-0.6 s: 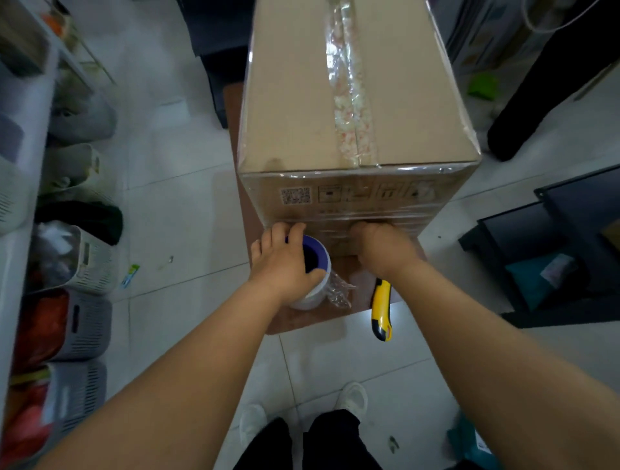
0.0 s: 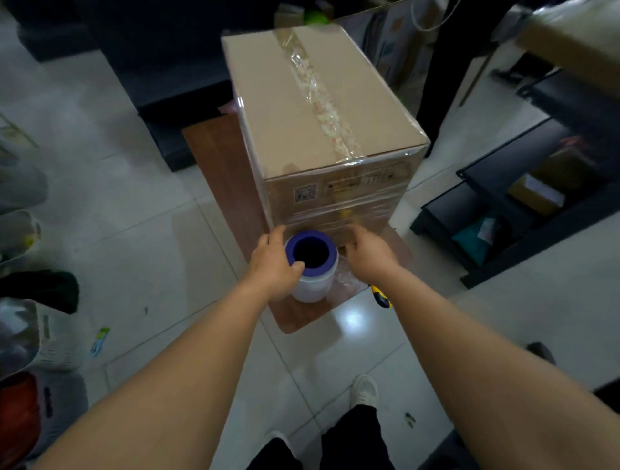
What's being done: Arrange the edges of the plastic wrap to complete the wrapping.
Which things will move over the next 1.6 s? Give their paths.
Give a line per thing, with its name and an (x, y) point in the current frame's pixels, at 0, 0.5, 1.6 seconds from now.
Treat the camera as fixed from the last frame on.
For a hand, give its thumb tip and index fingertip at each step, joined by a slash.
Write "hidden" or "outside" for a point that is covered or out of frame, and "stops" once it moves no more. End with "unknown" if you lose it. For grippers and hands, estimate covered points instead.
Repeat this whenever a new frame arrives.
left hand: (304, 259)/(281, 220) (308, 236)/(259, 214) (281, 208)/(251, 192)
right hand: (350, 243)/(345, 228) (367, 216)/(373, 222) (356, 188)/(349, 187)

